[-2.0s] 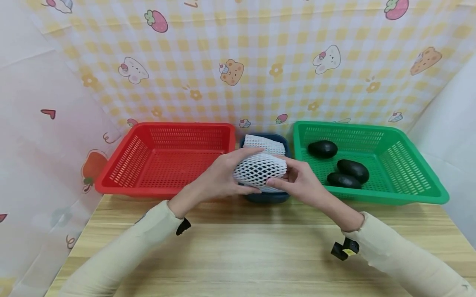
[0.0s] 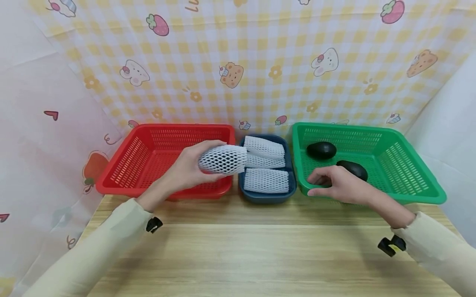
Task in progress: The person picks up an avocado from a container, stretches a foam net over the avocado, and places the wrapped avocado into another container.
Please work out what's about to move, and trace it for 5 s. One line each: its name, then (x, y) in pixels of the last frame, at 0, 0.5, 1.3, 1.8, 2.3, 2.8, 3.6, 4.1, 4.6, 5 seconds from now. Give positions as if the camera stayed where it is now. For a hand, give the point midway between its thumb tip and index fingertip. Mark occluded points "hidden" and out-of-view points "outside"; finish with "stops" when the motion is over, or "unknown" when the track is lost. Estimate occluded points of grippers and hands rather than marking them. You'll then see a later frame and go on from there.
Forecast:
avocado wrapped in white foam net: (222, 160) (216, 163) (199, 164) (200, 168) (199, 171) (198, 175) (200, 180) stops
left hand: (221, 161) (213, 166) (197, 167) (199, 171) (199, 174) (200, 176) (203, 179) (222, 166) (251, 190) (251, 200)

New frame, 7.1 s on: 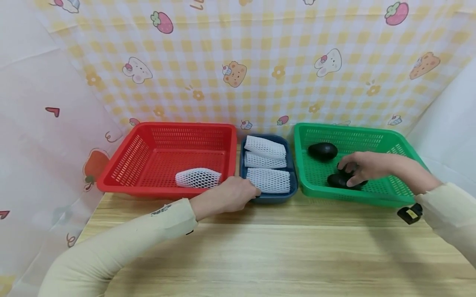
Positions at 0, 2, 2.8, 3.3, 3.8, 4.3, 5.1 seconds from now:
dark avocado: (344, 180) hidden (339, 169) (338, 166) (332, 165) (325, 163) (316, 169)

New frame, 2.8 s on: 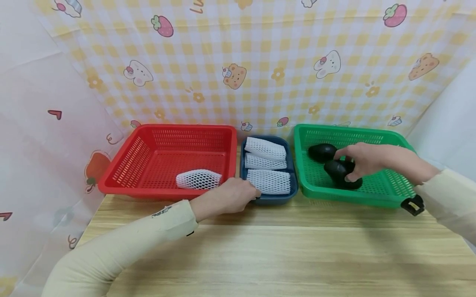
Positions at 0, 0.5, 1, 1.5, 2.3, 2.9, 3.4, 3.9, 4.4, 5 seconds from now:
dark avocado: (338, 170) (338, 167) (332, 166) (324, 164) (316, 170) (307, 181) (301, 191) (296, 200) (292, 208) (288, 218)
right hand: (339, 170) (338, 167) (331, 165) (324, 165) (314, 172) (305, 185) (298, 193) (293, 200) (289, 207) (286, 221)

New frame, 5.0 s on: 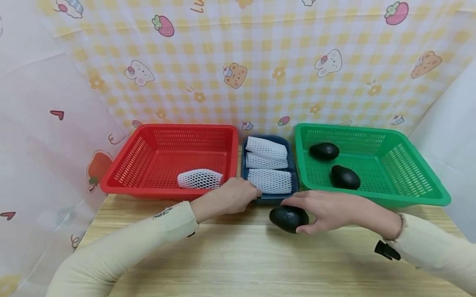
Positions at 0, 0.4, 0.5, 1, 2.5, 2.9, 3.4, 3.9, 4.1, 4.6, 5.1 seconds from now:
dark avocado: (289, 218) (288, 224) (288, 224) (284, 225) (285, 233) stops
white foam net sleeve: (269, 181) (269, 181) (269, 181) (269, 181) (269, 181) (269, 181) (269, 181) (277, 184) (278, 180) (276, 175) (277, 171)
left hand: (252, 203) (252, 203) (252, 203) (252, 203) (263, 186) (266, 179) (278, 182) (280, 179) (280, 175) (276, 172) (275, 168)

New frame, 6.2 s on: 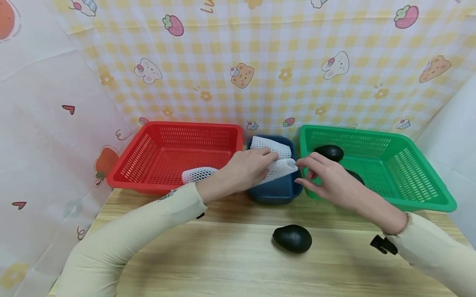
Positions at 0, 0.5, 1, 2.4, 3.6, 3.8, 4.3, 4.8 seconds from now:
dark avocado: (292, 238) (292, 238) (292, 238) (292, 238) (292, 238) (292, 238) (296, 233) (299, 218)
white foam net sleeve: (276, 170) (279, 176) (279, 173) (265, 169) (263, 166) (265, 167) (267, 176) (265, 174)
left hand: (272, 169) (279, 170) (272, 182) (227, 157) (236, 164) (237, 166) (241, 172) (239, 170)
right hand: (295, 179) (295, 180) (302, 179) (297, 190) (291, 227) (291, 236) (290, 238) (295, 221)

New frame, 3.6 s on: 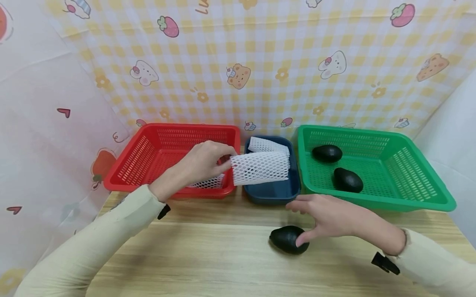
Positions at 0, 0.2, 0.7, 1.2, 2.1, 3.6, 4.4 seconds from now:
dark avocado: (289, 239) (289, 239) (290, 238) (293, 219) (308, 184) (300, 169) (289, 172)
white foam net sleeve: (260, 167) (261, 169) (264, 177) (261, 176) (260, 171) (262, 171) (264, 173)
right hand: (289, 228) (289, 237) (289, 240) (293, 222) (309, 188) (302, 171) (288, 173)

